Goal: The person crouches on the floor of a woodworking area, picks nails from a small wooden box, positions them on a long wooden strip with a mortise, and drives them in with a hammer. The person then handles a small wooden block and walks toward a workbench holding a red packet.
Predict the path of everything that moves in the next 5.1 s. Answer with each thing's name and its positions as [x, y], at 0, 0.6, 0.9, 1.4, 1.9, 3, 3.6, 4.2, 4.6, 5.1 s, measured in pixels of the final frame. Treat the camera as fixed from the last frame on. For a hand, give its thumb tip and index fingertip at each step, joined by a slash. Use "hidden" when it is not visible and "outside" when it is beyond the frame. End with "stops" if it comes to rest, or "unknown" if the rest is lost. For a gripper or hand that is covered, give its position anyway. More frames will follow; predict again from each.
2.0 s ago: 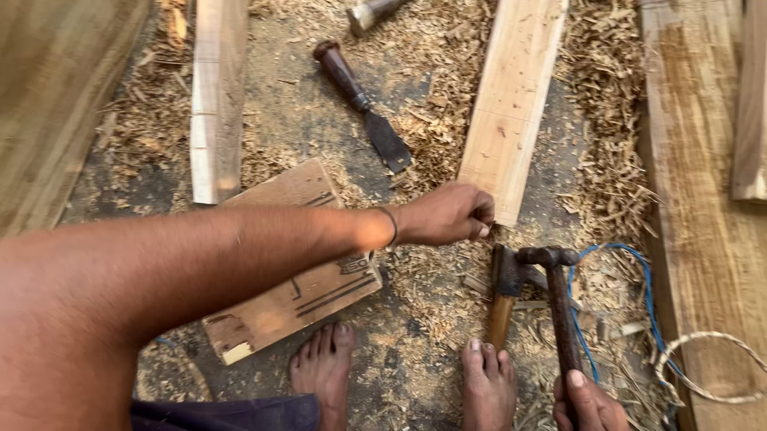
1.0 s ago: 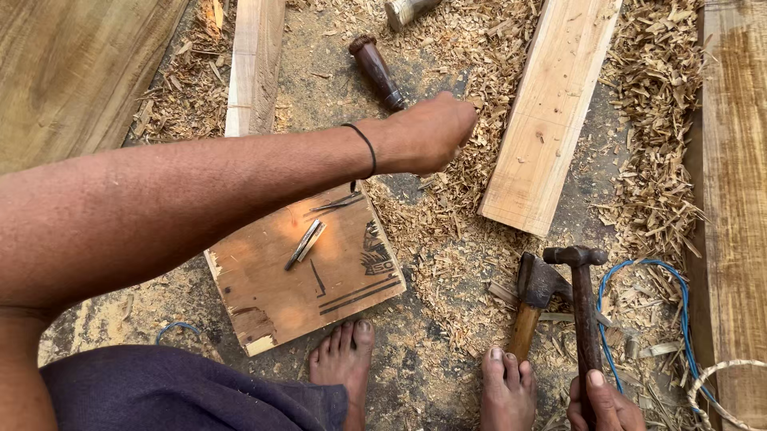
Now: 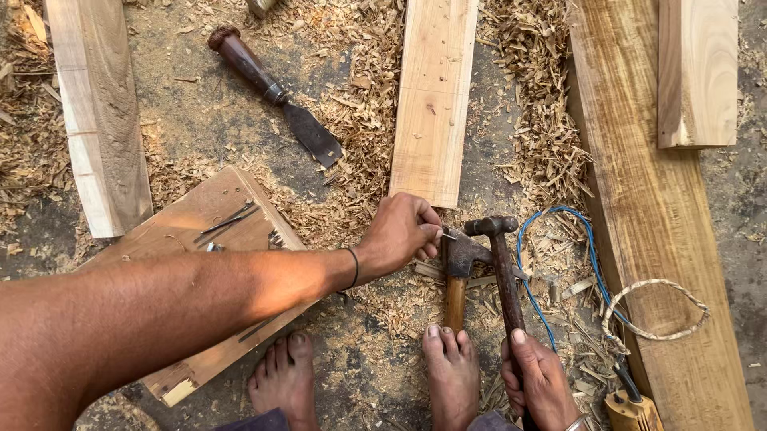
ball-peen hammer: [507, 287] [509, 288] [512, 289] [527, 280] [533, 272] [584, 258] [537, 274] [546, 271] [544, 270] [548, 285]
nail: [447, 236] [456, 237] [455, 237] [455, 236] [455, 237] [440, 260] [453, 239] stops
left hand: [438, 226]/[438, 230] [447, 240]/[443, 261] [447, 241]/[443, 263] [446, 246]/[440, 264] [448, 245]/[443, 263] [432, 266]/[423, 282] [445, 245]/[431, 264] [450, 244]/[435, 250] stops
right hand: [519, 334]/[503, 361] [520, 333]/[504, 360] [523, 331]/[505, 350] [546, 326]/[536, 344] [556, 324]/[553, 346] [597, 304]/[575, 332] [556, 323]/[545, 347] [563, 321]/[545, 346] [561, 313]/[547, 350] [558, 339]/[546, 347]

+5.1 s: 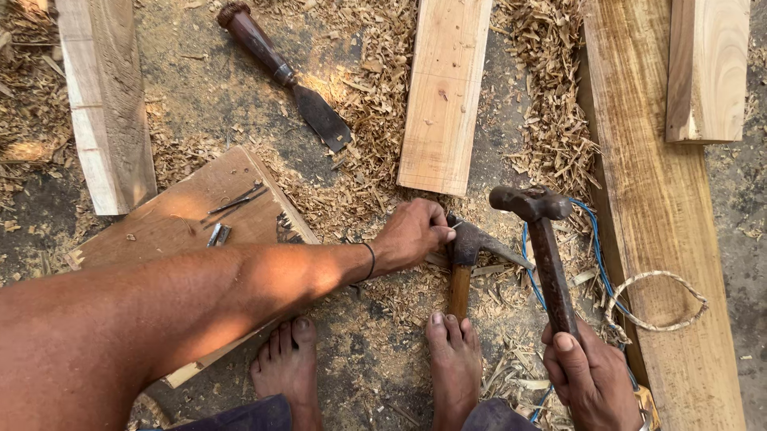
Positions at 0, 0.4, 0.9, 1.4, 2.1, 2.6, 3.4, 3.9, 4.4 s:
ball-peen hammer: [551, 275] [527, 288] [547, 303] [554, 312] [564, 270] [608, 306] [570, 257] [539, 276] [549, 292]
right hand: [561, 328]/[548, 336] [537, 335]/[533, 348] [544, 346]/[543, 355] [551, 349]/[548, 353] [579, 328]/[567, 348] [588, 355]/[566, 359] [568, 310]/[561, 342] [546, 318]/[540, 357] [550, 335]/[533, 351]

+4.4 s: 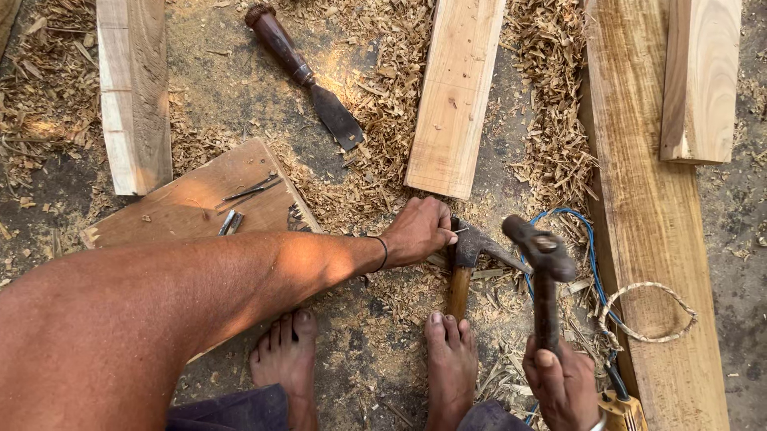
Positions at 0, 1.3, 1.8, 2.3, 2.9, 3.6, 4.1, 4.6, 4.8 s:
ball-peen hammer: [545, 299] [623, 346] [503, 286] [525, 277] [556, 305] [530, 277] [559, 292] [548, 296] [520, 287]
right hand: [544, 340]/[527, 356] [581, 368]/[559, 354] [515, 327]/[514, 353] [538, 317]/[526, 353] [551, 345]/[531, 370] [541, 325]/[522, 353] [559, 332]/[532, 364] [550, 335]/[529, 357] [534, 326]/[529, 348]

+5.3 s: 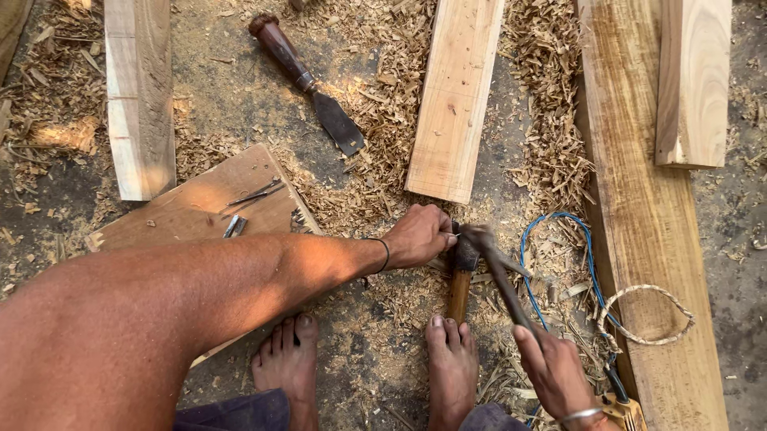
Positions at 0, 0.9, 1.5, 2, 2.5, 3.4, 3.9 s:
ball-peen hammer: [505, 291] [501, 288] [502, 285] [509, 230] [519, 154] [344, 134] [361, 165]
long wooden strip with mortise: [140, 101] [140, 101] [140, 101] [140, 101] [140, 101] outside outside
left hand: [453, 240]/[442, 250] [452, 242]/[438, 256] [453, 242]/[443, 251] [398, 124]/[395, 132] outside [193, 69]/[166, 76] [134, 133]/[99, 112]

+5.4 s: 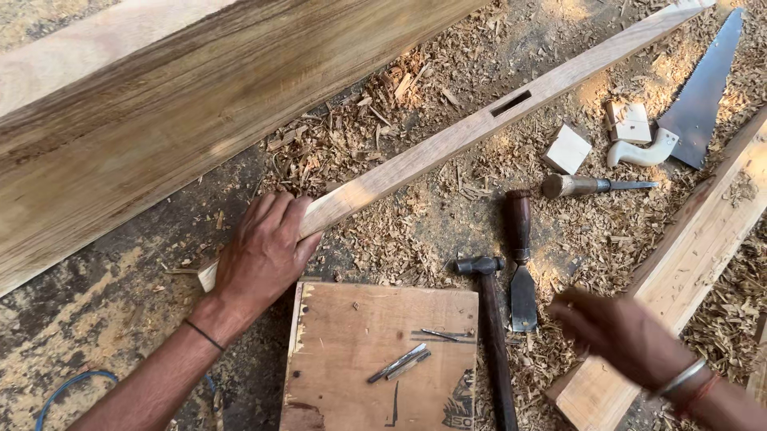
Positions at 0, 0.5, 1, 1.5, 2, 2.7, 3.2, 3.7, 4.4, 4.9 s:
ball-peen hammer: [494, 335] [494, 335] [494, 335] [494, 335] [494, 335] [494, 335] [494, 335] [508, 319] [489, 249] [490, 219]
long wooden strip with mortise: [455, 139] [460, 130] [429, 148] [407, 133] [436, 147] [458, 143] stops
small square wooden block: [567, 150] [568, 154] [492, 177] [403, 180] [365, 207] [370, 213] stops
left hand: [318, 240]/[302, 201] [319, 249]/[304, 206] [322, 242]/[305, 204] [314, 209]/[302, 179] [330, 236]/[317, 204] [325, 174]/[326, 149] [375, 162]/[377, 158] [370, 166]/[373, 156] [375, 167]/[377, 163] [371, 164]/[376, 162]
right hand: [555, 316]/[551, 313] [574, 172]/[587, 146] [509, 185]/[508, 179] [419, 175]/[431, 166] [397, 215]/[402, 200] [465, 243]/[470, 242] [490, 334]/[510, 305] [509, 327]/[508, 326] [511, 299]/[497, 270] [521, 284]/[509, 232]

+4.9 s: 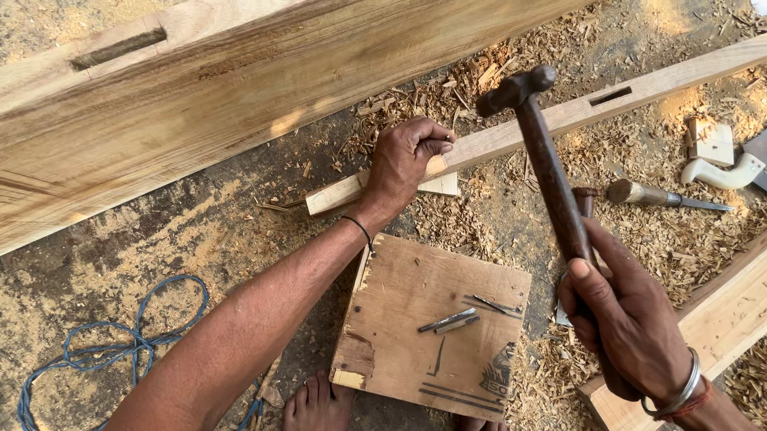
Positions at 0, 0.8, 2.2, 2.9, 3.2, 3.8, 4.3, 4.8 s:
ball-peen hammer: [557, 204] [550, 213] [622, 168] [534, 208] [526, 211] [627, 154] [717, 312] [719, 322]
long wooden strip with mortise: [551, 120] [551, 120] [551, 120] [551, 120] [551, 120] [533, 126] stops
left hand: [446, 141]/[451, 140] [450, 146]/[450, 143] [453, 149]/[451, 147] [452, 152]/[447, 151] [455, 152]/[453, 143] [416, 189]/[401, 161] stops
right hand: [578, 270]/[572, 223] [574, 274]/[571, 224] [629, 277]/[640, 211] [561, 277]/[565, 221] [545, 267]/[549, 216] [627, 264]/[629, 208] [619, 276]/[627, 229] [633, 271]/[622, 274]

